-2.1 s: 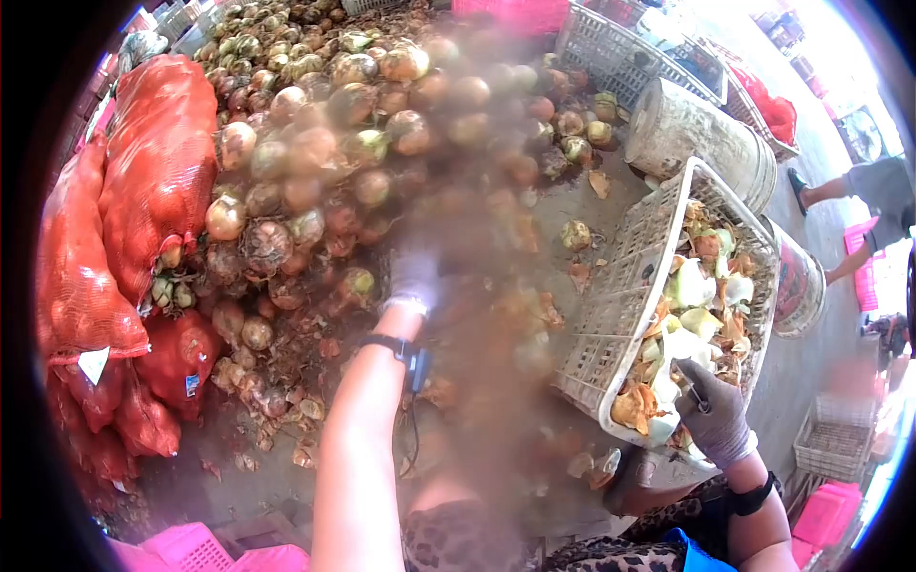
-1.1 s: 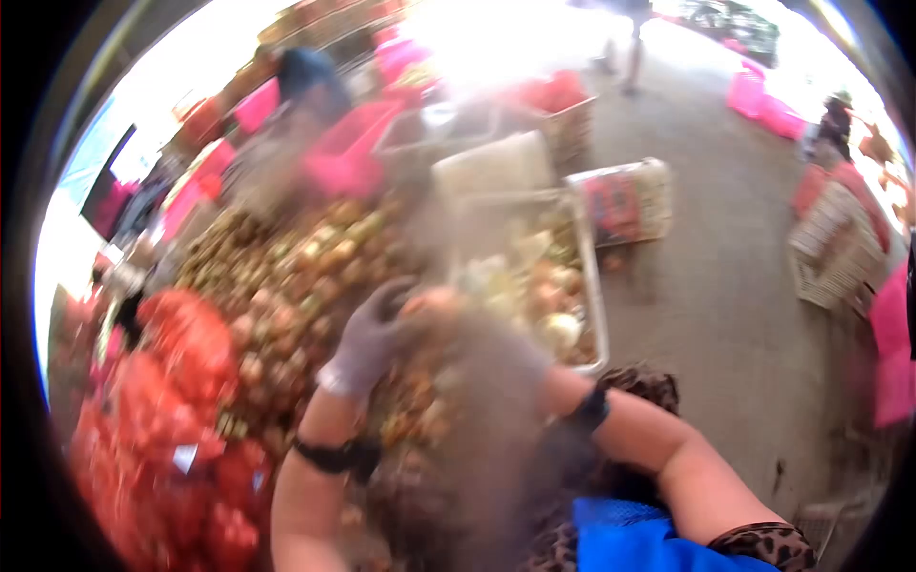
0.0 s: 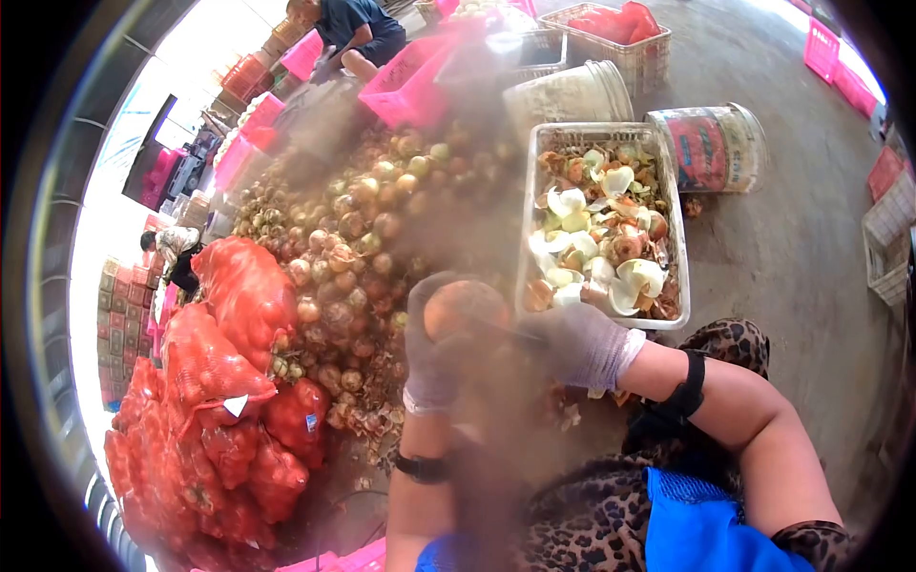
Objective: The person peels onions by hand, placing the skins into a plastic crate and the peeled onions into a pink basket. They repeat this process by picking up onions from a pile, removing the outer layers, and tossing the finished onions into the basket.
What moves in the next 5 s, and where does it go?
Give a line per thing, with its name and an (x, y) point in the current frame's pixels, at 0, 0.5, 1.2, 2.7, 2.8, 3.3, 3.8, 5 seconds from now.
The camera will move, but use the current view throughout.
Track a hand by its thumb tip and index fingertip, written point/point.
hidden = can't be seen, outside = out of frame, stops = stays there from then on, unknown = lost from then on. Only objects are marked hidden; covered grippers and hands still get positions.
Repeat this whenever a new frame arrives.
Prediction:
large onion: (465, 315) (466, 317) (481, 330) (489, 321) (491, 317) (507, 306) (506, 319) (465, 307)
small paring knife: (504, 332) hidden hidden (565, 253) (519, 293) (510, 324) (502, 340) (562, 259)
left hand: (476, 328)/(451, 276) (475, 324)/(461, 283) (435, 317)/(491, 297) (430, 321)/(488, 285) (431, 317)/(486, 277) (509, 315)/(506, 281) (523, 349)/(501, 290) (471, 342)/(467, 278)
right hand: (529, 362)/(526, 339) (537, 348)/(545, 340) (548, 358)/(556, 337) (555, 285)/(563, 272) (532, 320)/(529, 302) (547, 330)/(533, 275) (546, 348)/(527, 285) (571, 297)/(561, 252)

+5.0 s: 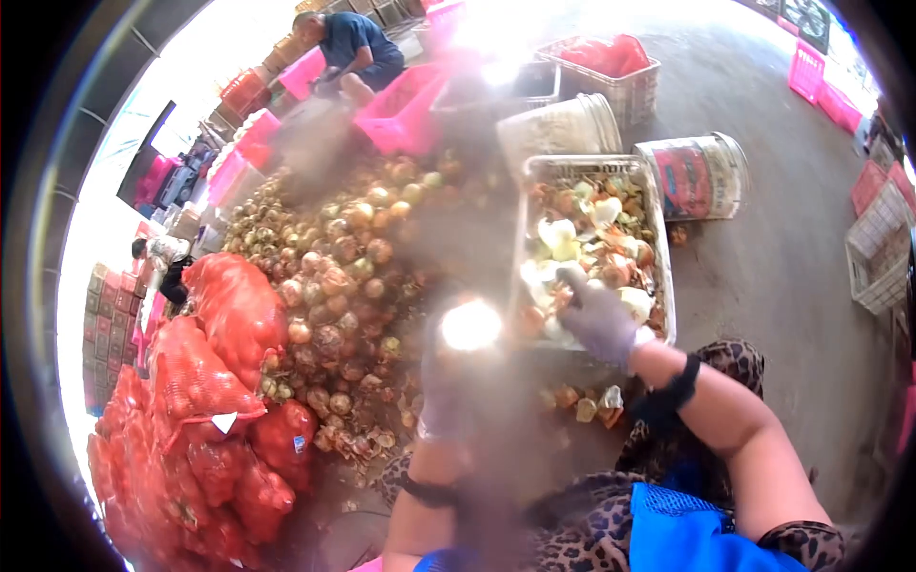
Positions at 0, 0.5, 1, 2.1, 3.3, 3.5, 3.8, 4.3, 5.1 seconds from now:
large onion: (471, 327) (440, 317) (462, 315) (464, 333) (496, 343) (507, 348) (526, 324) (509, 333) (461, 304)
small paring knife: (555, 286) (483, 339) (522, 287) (527, 267) (561, 264) hidden hidden hidden (483, 331)
left hand: (479, 359)/(470, 301) (465, 330)/(432, 300) (496, 326)/(463, 292) (454, 340)/(464, 301) (491, 362)/(485, 292) (479, 364)/(483, 283) (495, 321)/(524, 297) (500, 334)/(526, 306) (471, 311)/(470, 291)
right hand: (565, 321)/(554, 279) (505, 378)/(494, 324) (519, 303)/(515, 297) (529, 296)/(522, 297) (543, 307)/(537, 294) (537, 332)/(529, 330) (549, 318)/(548, 312) (634, 222)/(609, 217) (517, 348)/(507, 293)

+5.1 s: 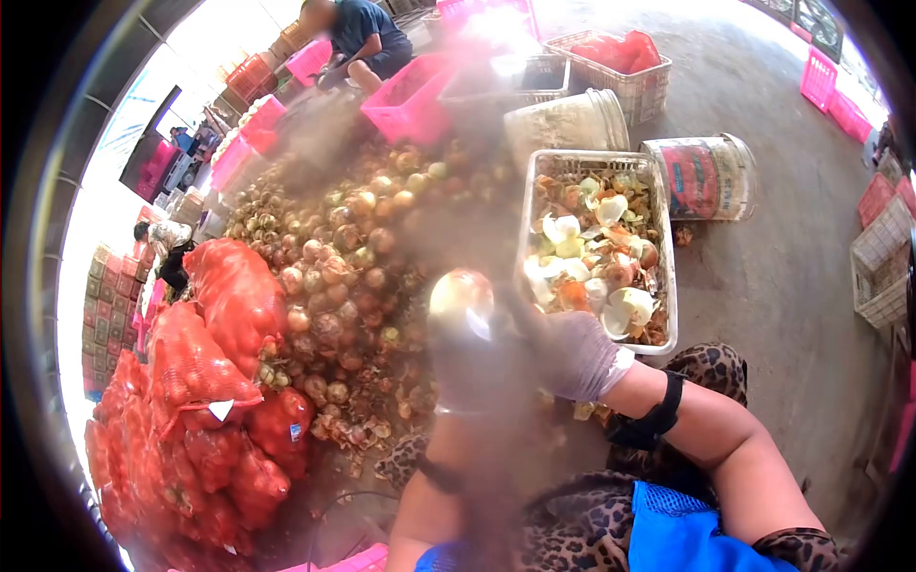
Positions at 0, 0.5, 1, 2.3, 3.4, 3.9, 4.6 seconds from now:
large onion: (462, 300) (486, 310) (446, 327) outside outside outside hidden
small paring knife: (484, 329) (543, 265) (610, 198) hidden hidden hidden (512, 317)
left hand: (472, 309)/(472, 286) (456, 316)/(499, 289) (396, 337)/(456, 298) outside outside outside (355, 466)/(342, 458)
right hand: (518, 347)/(509, 291) (539, 278)/(527, 259) (592, 226)/(595, 210) outside/(366, 549) (516, 397)/(516, 381) (493, 416)/(489, 400) (519, 344)/(514, 314)

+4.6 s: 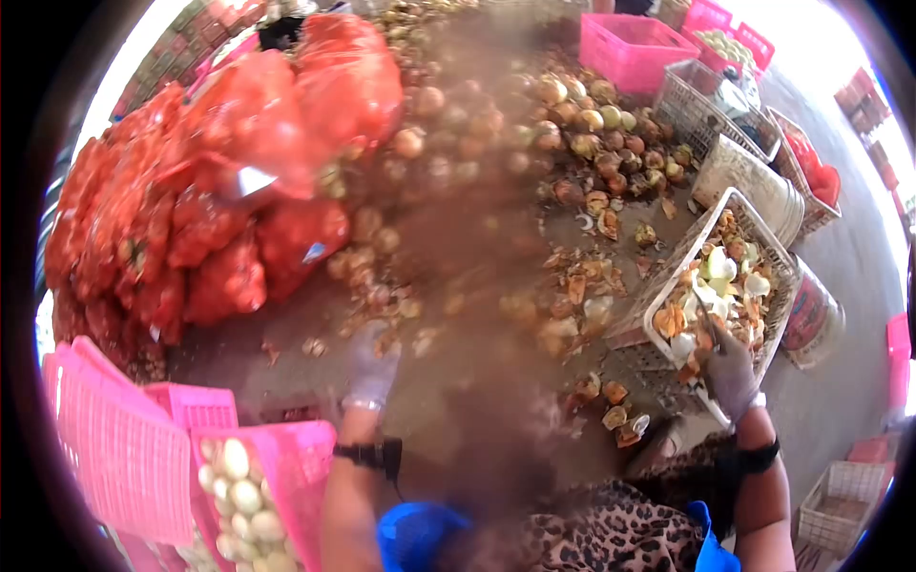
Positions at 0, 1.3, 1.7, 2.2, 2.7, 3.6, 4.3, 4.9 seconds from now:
yellowish onion: hidden (792, 308) (746, 290) (769, 295) (746, 301) (742, 307) (745, 344) (753, 325)
small paring knife: (708, 323) hidden hidden hidden (718, 330) (738, 349) (754, 337) (769, 325)
left hand: (394, 346)/(382, 328) (799, 352)/(789, 263) (747, 275)/(743, 277) (794, 313)/(752, 252) (758, 307)/(742, 280) (751, 322)/(736, 292) (750, 366)/(740, 315) (780, 334)/(740, 301)
right hand: (703, 352)/(704, 320) (769, 347)/(774, 301) (743, 374)/(740, 362) (729, 367)/(727, 364) (723, 370)/(721, 360) (728, 381)/(720, 368) (746, 331)/(747, 326) (753, 363)/(776, 316)

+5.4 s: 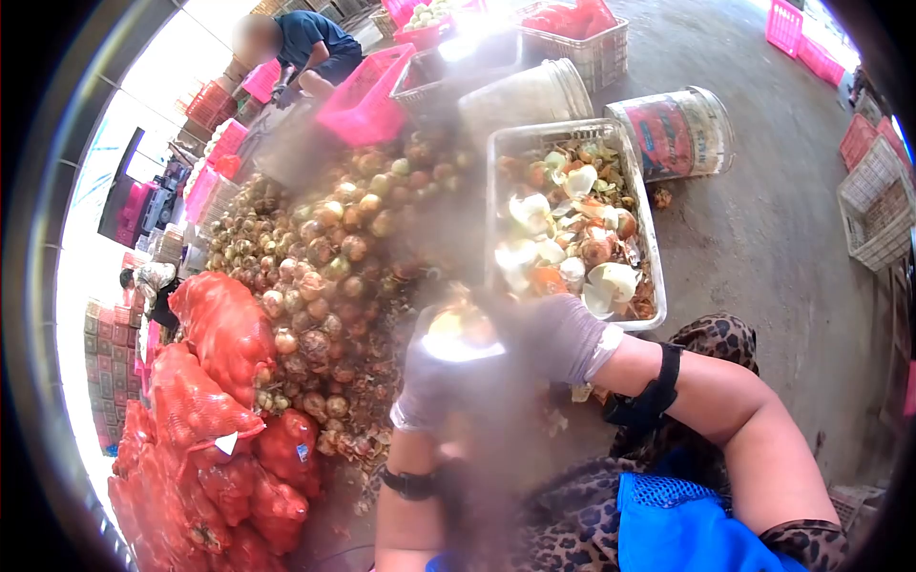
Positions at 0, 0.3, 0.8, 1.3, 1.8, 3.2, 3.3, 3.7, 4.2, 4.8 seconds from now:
yellowish onion: (462, 330) (454, 343) (435, 337) (399, 312) (416, 310) (444, 321) (446, 321) (439, 323) (442, 311) (449, 322)
small paring knife: (475, 352) (500, 343) (542, 255) (448, 333) (501, 244) (444, 319) (485, 275) (494, 232) (437, 328) (435, 302)
left hand: (481, 355)/(459, 301) (466, 372)/(456, 313) (464, 372)/(436, 307) (449, 328)/(412, 286) (438, 326)/(398, 285) (478, 339)/(427, 295) (473, 342)/(428, 295) (424, 349)/(449, 293) (398, 332)/(457, 288) (408, 345)/(454, 292)
right hand: (507, 351)/(487, 291) (512, 358)/(495, 291) (550, 286)/(546, 255) (478, 363)/(457, 301) (475, 299)/(470, 292) (493, 343)/(463, 294) (497, 325)/(474, 276) (503, 288)/(488, 237) (478, 345)/(456, 288) (482, 340)/(463, 291)

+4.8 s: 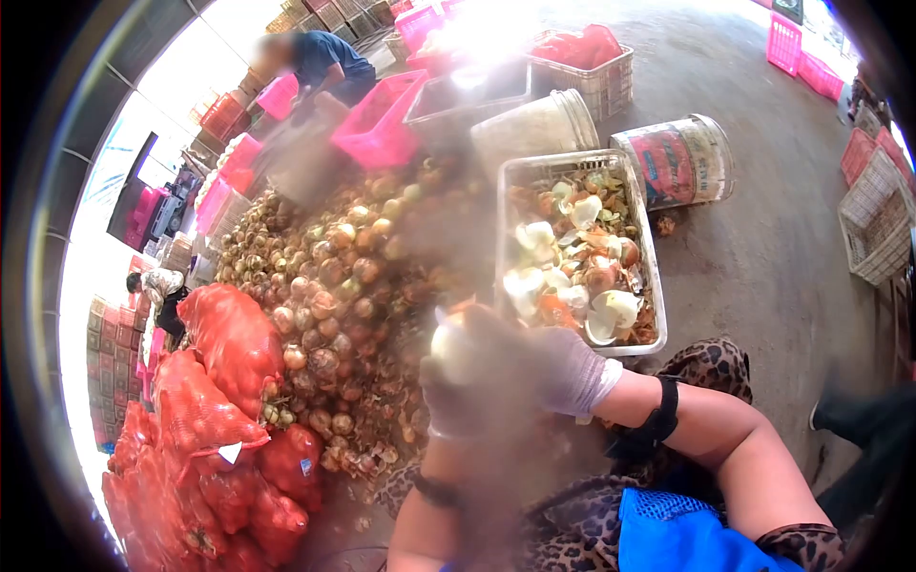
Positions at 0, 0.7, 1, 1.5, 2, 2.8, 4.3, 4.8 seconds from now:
yellowish onion: (462, 343) (467, 348) (469, 360) (480, 345) (489, 331) (478, 349) (485, 339) (465, 330)
small paring knife: (449, 325) (500, 287) (522, 271) hidden hidden (499, 308) (514, 285) hidden
left hand: (424, 363)/(467, 316) (423, 365)/(477, 311) (450, 386)/(468, 313) (481, 332)/(507, 289) (460, 342)/(485, 306) (511, 371)/(465, 315) (445, 356)/(496, 314) (445, 348)/(471, 308)
right hand: (492, 361)/(475, 315) (498, 353)/(475, 321) (543, 331)/(509, 293) (506, 347)/(481, 323) (537, 315)/(522, 291) (523, 370)/(506, 341) (527, 319)/(512, 283) (506, 358)/(484, 298)

